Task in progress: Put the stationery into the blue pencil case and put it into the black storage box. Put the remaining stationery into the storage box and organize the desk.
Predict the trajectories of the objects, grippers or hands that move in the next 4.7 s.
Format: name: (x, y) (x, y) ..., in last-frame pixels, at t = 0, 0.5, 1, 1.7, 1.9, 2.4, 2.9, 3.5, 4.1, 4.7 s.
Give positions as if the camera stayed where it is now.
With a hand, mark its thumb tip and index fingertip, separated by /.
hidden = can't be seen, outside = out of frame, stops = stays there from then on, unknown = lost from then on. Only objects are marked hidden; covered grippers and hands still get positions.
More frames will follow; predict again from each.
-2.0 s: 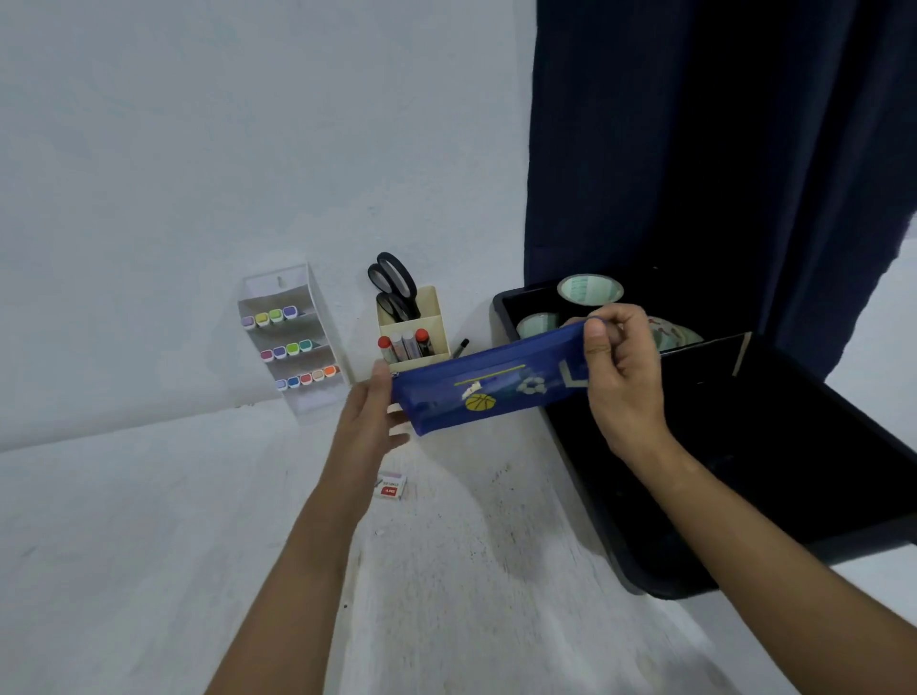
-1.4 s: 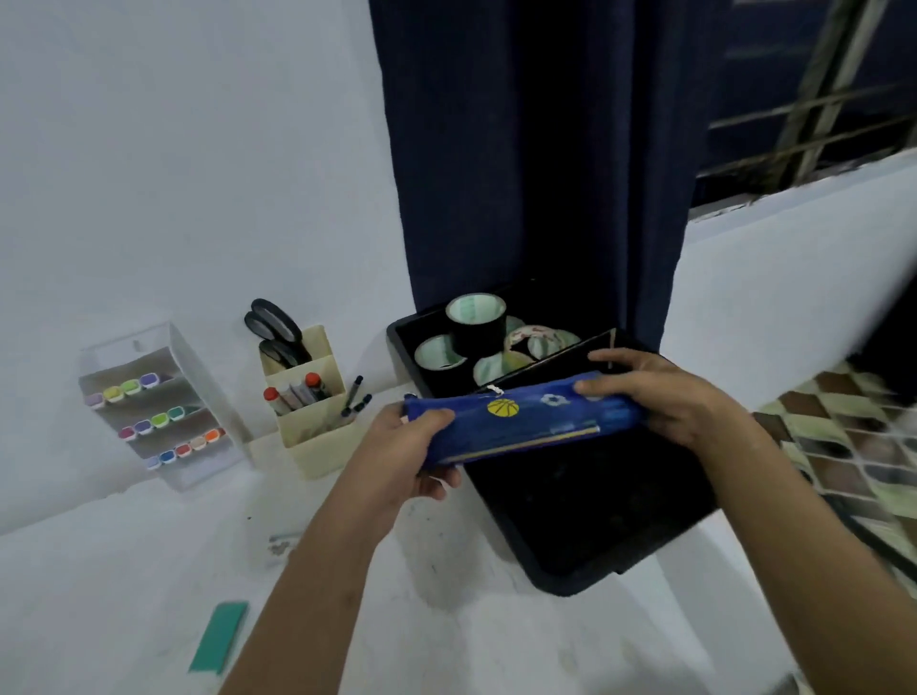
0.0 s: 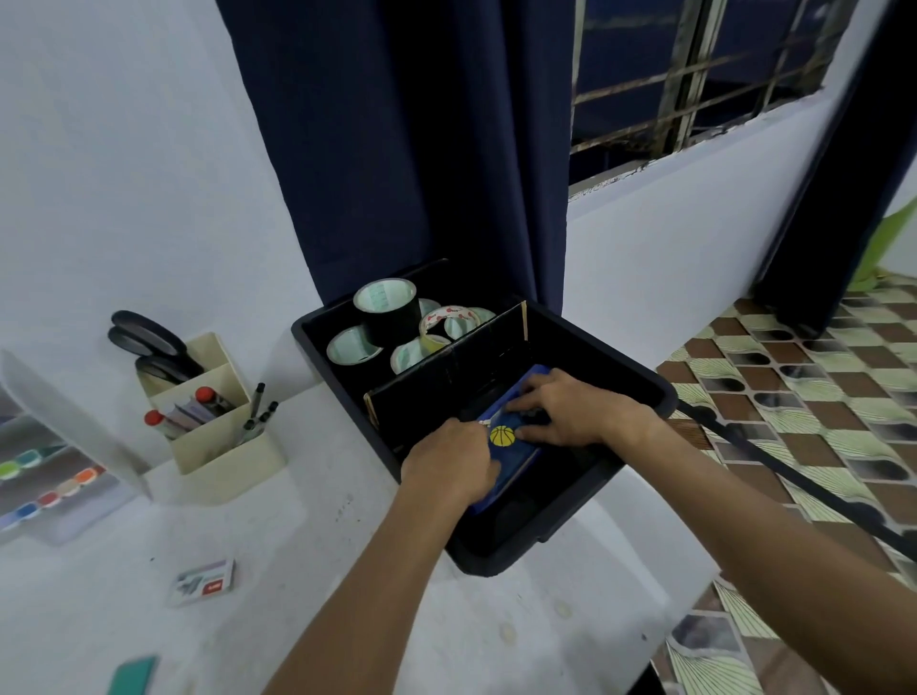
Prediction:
small teal box: (132, 676) (132, 676) (132, 676) (127, 683) (99, 677) outside outside (69, 629) (59, 532) (76, 514)
small white and red box: (202, 580) (202, 580) (202, 580) (196, 586) (198, 584) (183, 605) (171, 613) (153, 562) (98, 509) (104, 505)
left hand: (498, 457)/(481, 430) (501, 465)/(487, 436) (436, 413)/(445, 398) (157, 692)/(115, 649) (122, 674)/(92, 674) outside outside/(58, 660) (97, 621)/(55, 630) (75, 521)/(62, 525) (67, 523)/(79, 524)
right hand: (514, 433)/(501, 403) (522, 428)/(524, 417) (467, 403)/(458, 393) (235, 606)/(150, 574) (215, 604)/(164, 572) (204, 631)/(156, 587) (191, 639)/(147, 556) (149, 578)/(168, 552) (89, 514)/(104, 497) (101, 508)/(109, 501)

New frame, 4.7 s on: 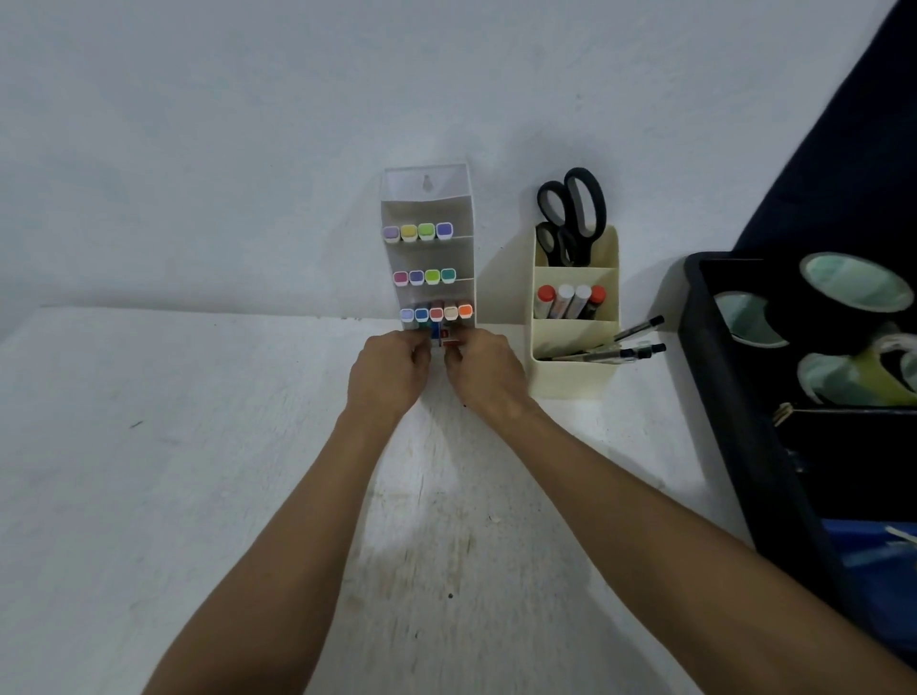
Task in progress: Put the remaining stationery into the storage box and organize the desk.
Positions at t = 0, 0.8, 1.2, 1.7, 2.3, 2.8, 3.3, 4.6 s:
small teal box: (433, 332) (431, 332) (437, 339) (437, 339) (447, 332) hidden hidden (482, 364)
small white and red box: (449, 337) (446, 334) (458, 339) (458, 339) (463, 332) hidden hidden (505, 369)
clear tiered marker holder: (430, 258) (430, 258) (430, 258) (432, 264) (437, 260) (447, 258) stops
cream desk organizer with scissors and pens: (573, 314) (573, 314) (573, 314) (573, 314) (548, 318) (536, 315) (542, 324) (542, 324)
black storage box: (831, 437) (831, 437) (831, 437) (831, 437) (831, 437) (831, 437) (831, 437) (758, 438)
left hand: (424, 336)/(424, 339) (427, 355)/(426, 316) (422, 328)/(429, 332) (420, 289)/(397, 270) (434, 294)/(417, 263) (477, 309)/(432, 266) (539, 338)/(478, 263) (709, 504)/(682, 412)
right hand: (449, 339)/(450, 334) (444, 365)/(449, 329) (474, 339)/(464, 324) (650, 305)/(640, 303) (586, 314)/(567, 318) (578, 317)/(561, 321) (665, 303)/(650, 271) outside

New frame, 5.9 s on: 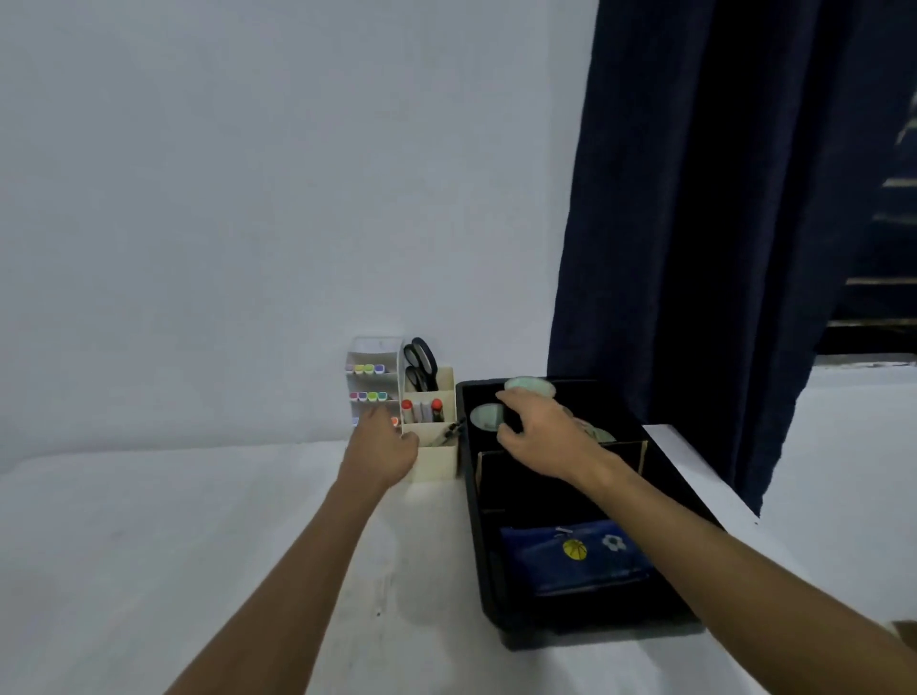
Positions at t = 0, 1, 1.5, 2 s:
left hand: (409, 435)/(404, 425) (405, 400)/(359, 389) (406, 399)/(359, 387) (387, 407)/(380, 400)
right hand: (502, 427)/(501, 394) (427, 434)/(421, 432) (426, 443)/(420, 433) (433, 417)/(438, 424)

